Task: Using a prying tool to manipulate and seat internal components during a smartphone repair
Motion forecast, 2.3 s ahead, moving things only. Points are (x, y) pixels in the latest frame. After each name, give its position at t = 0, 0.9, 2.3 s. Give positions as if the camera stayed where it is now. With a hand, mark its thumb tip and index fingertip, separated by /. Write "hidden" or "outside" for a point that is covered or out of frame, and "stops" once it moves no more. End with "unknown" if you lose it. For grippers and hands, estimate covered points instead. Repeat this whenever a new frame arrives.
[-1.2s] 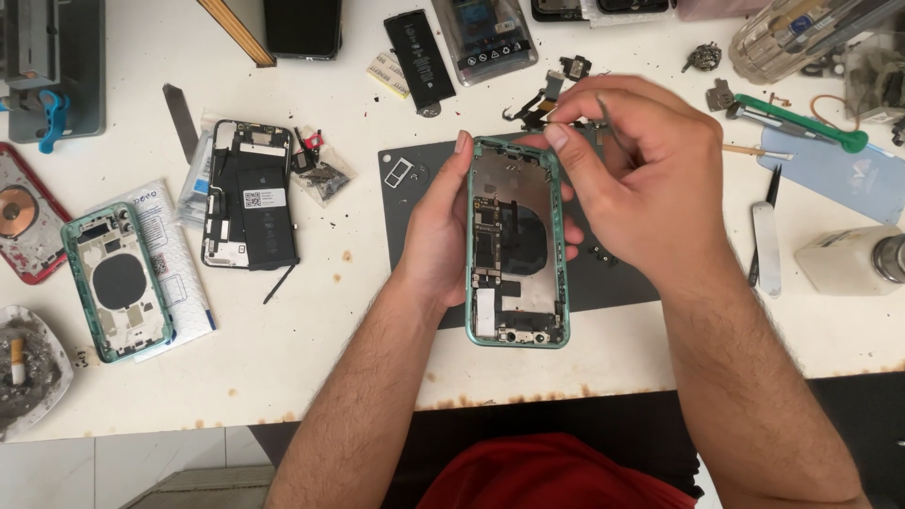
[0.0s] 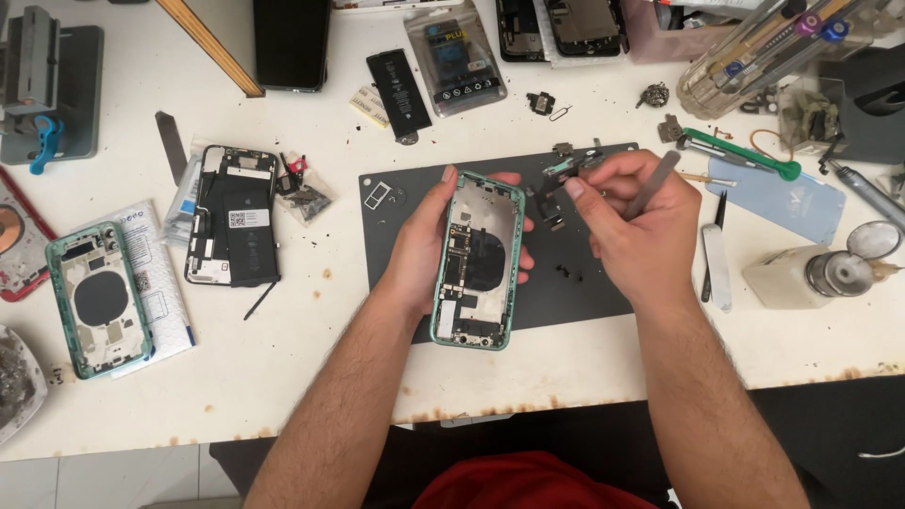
flat metal prying tool: (648, 188) (843, 221) (730, 175)
black flex cable assembly: (556, 185) (714, 211) (685, 199)
left hand: (457, 169)/(524, 176) (450, 187)/(516, 187) (464, 178)/(520, 178)
right hand: (577, 185)/(592, 185) (741, 207)/(758, 189) (717, 205)/(696, 189)

